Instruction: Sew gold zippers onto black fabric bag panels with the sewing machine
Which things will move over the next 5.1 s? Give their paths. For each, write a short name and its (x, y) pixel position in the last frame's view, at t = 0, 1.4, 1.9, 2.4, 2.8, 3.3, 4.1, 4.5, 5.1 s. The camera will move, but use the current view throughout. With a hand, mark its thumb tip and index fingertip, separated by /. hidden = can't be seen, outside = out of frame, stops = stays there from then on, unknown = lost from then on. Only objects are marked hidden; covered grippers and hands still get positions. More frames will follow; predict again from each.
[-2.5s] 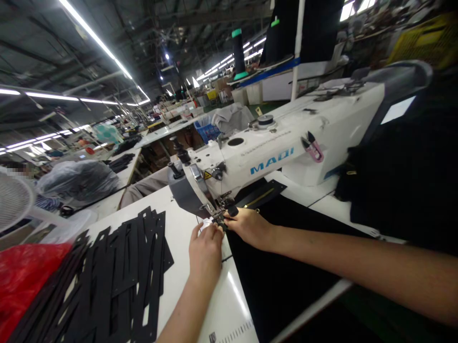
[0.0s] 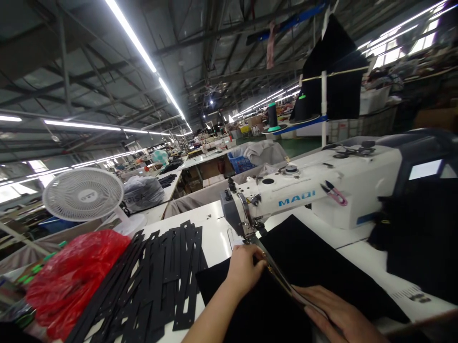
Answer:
black fabric panel with gold zipper and trim: (297, 281) (329, 258) (308, 268) (317, 281) (314, 281) (314, 280) (307, 279) (307, 269) (309, 269)
left hand: (264, 262)/(268, 260) (256, 250)/(255, 258) (253, 276)/(263, 263) (254, 273)/(265, 251) (254, 276)/(265, 252) (257, 272)/(263, 254) (256, 275)/(263, 256) (253, 270)/(261, 254) (258, 281)/(266, 268)

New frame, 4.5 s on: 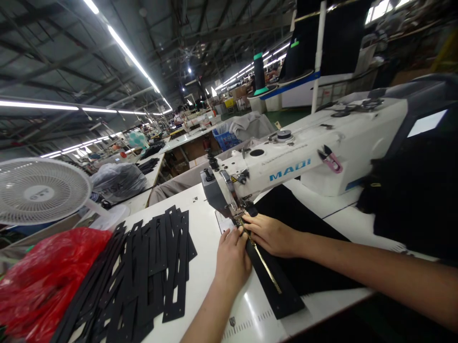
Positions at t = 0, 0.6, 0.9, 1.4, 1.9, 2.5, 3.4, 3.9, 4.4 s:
black fabric panel with gold zipper and trim: (297, 243) (299, 244) (295, 232) (287, 226) (288, 223) (288, 218) (278, 221) (283, 222) (279, 213)
left hand: (241, 252)/(250, 234) (247, 263)/(256, 247) (242, 251)/(250, 238) (247, 249)/(251, 233) (247, 252)/(249, 233) (243, 245)/(249, 232) (247, 261)/(256, 256) (242, 259)/(253, 250) (238, 240)/(247, 235)
right hand: (251, 235)/(245, 232) (296, 311)/(262, 272) (284, 283)/(253, 258) (253, 236)/(250, 232) (242, 210)/(241, 209) (251, 228)/(244, 224) (301, 207)/(303, 210) (265, 262)/(247, 249) (257, 238)/(243, 233)

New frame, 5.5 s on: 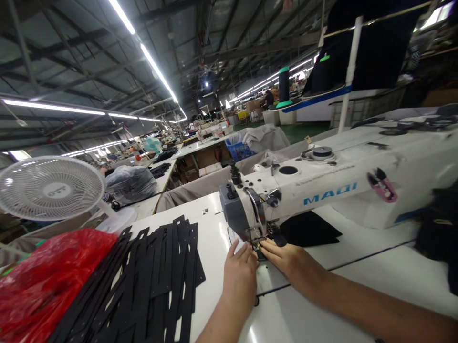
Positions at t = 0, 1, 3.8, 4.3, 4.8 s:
black fabric panel with gold zipper and trim: (297, 233) (297, 231) hidden (361, 302) (337, 297)

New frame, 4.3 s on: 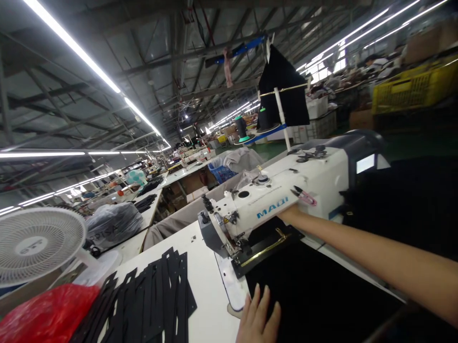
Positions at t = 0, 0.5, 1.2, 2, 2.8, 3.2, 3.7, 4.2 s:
black fabric panel with gold zipper and trim: (315, 291) (302, 293) (308, 308) (298, 286) (313, 308) outside outside outside
left hand: (282, 331)/(280, 307) (237, 280)/(241, 268) (240, 276)/(245, 273) (239, 275)/(244, 273) outside/(285, 340) outside outside outside
right hand: (265, 210)/(257, 207) (254, 268)/(244, 270) (255, 270)/(245, 270) (250, 266)/(243, 271) outside/(301, 335) outside unknown

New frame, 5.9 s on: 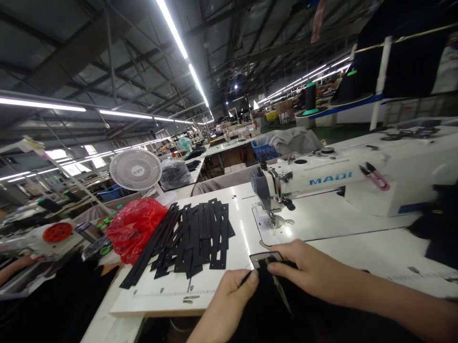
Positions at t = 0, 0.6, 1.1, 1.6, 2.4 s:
black fabric panel with gold zipper and trim: (297, 310) (141, 305) (119, 317) (195, 329) (197, 339)
left hand: (259, 270)/(275, 284) (107, 265)/(110, 267) (100, 288)/(110, 280) (183, 285)/(187, 298) (179, 290)/(180, 305)
right hand: (268, 268)/(274, 277) (242, 253)/(237, 235) unknown

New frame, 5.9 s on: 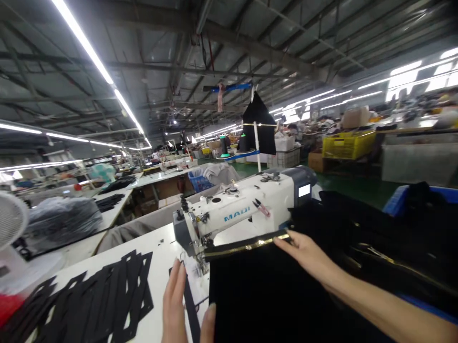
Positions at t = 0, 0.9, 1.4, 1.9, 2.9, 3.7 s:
black fabric panel with gold zipper: (265, 295) (270, 307) (290, 244) (270, 294) (276, 302) (266, 299)
right hand: (278, 238)/(273, 239) (289, 269)/(299, 273) (301, 208)/(301, 210) unknown

